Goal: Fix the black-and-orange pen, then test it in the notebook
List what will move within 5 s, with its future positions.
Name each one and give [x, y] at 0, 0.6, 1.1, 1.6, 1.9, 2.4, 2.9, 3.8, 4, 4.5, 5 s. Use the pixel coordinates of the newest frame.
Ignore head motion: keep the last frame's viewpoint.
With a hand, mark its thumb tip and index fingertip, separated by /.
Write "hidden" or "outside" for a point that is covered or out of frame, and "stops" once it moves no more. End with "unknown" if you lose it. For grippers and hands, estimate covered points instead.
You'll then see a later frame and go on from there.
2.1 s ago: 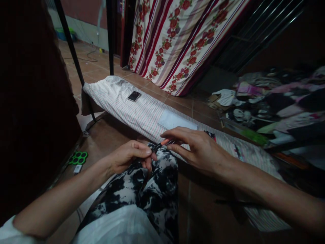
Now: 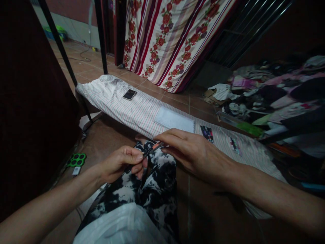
black-and-orange pen: [145, 155] [150, 160] [148, 160] [148, 161] [149, 161] [150, 152] [144, 162] [149, 169] [148, 173] [149, 171] [150, 165]
left hand: [146, 157]/[147, 167] [152, 166]/[150, 175] [152, 163]/[154, 166] [144, 164]/[148, 160] [143, 165]/[148, 160] [152, 158]/[152, 168] [145, 163]/[146, 174] [150, 173]/[145, 185] [149, 175]/[143, 186] [152, 174]/[146, 190] [152, 158]/[154, 171]
right hand: [165, 149]/[154, 144] [168, 155]/[165, 161] [168, 152]/[170, 157] [165, 155]/[174, 172] [163, 155]/[175, 179] [157, 133]/[165, 144] [165, 147]/[158, 146] [168, 162]/[166, 165] [168, 164]/[167, 169] [164, 165]/[169, 170] [154, 133]/[156, 140]

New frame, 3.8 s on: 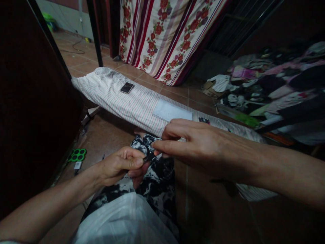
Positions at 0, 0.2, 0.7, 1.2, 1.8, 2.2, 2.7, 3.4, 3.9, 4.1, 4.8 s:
black-and-orange pen: [146, 159] [146, 162] [147, 161] [147, 154] [151, 140] [152, 134] [153, 131] [153, 132] [153, 133] [149, 128] [148, 125]
left hand: [147, 162]/[143, 174] [146, 164]/[141, 175] [149, 163]/[145, 178] [149, 148]/[152, 160] [154, 133]/[161, 139] [156, 134]/[159, 141] [159, 135]/[159, 139] [157, 134]/[157, 144] [159, 134]/[156, 143] [153, 132]/[155, 133] [148, 130]/[151, 124]
right hand: [165, 151]/[163, 154] [165, 153]/[164, 157] [161, 154]/[166, 158] [150, 122]/[153, 130] [152, 106]/[150, 116] [155, 113]/[153, 120] [157, 115]/[153, 118] [156, 115]/[153, 120] [156, 115]/[153, 119] [158, 113]/[150, 113] [152, 113]/[157, 126]

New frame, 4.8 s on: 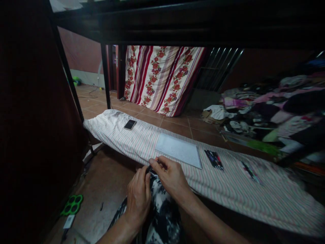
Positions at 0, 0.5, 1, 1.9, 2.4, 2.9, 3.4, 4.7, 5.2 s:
left hand: [148, 175]/[151, 167] [150, 172]/[154, 179] [150, 171]/[151, 181] [151, 171]/[150, 182] [155, 172]/[154, 183] [155, 172]/[154, 183] [154, 173]/[153, 185] stops
right hand: [150, 159]/[157, 171] [153, 159]/[156, 170] [154, 158]/[153, 163] [153, 158]/[152, 163] [157, 159]/[155, 163] [157, 159]/[157, 156] [156, 159]/[156, 165] [156, 160]/[150, 152] [154, 160]/[154, 160]

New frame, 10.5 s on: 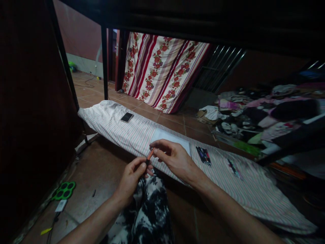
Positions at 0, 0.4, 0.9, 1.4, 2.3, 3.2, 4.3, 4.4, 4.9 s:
black-and-orange pen: [147, 162] [148, 161] [148, 162] [149, 163] [150, 162] [151, 161] [154, 160] stops
left hand: [148, 163]/[151, 162] [151, 162]/[152, 163] [151, 163]/[153, 166] [152, 163]/[154, 167] [153, 162]/[154, 169] [153, 164]/[154, 156] [156, 161]/[156, 158] [156, 160]/[154, 156] [158, 161]/[155, 159]
right hand: [153, 149]/[149, 148] [153, 153]/[149, 150] [154, 153]/[150, 150] [156, 152]/[152, 153] [153, 155]/[152, 156] [157, 151]/[153, 150] [158, 153]/[153, 151] [159, 153]/[153, 149] [158, 150]/[155, 148]

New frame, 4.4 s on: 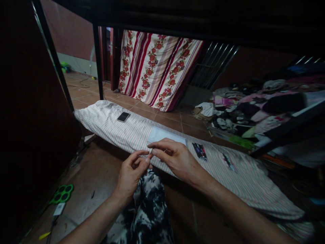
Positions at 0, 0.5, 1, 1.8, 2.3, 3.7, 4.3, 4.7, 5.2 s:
right hand: [153, 150]/[147, 147] [153, 147]/[149, 146] [151, 148]/[151, 149] [153, 150]/[152, 153] [154, 150]/[151, 150] [155, 150]/[151, 139] [156, 150]/[161, 155] [158, 152]/[151, 143] [154, 149]/[163, 155]

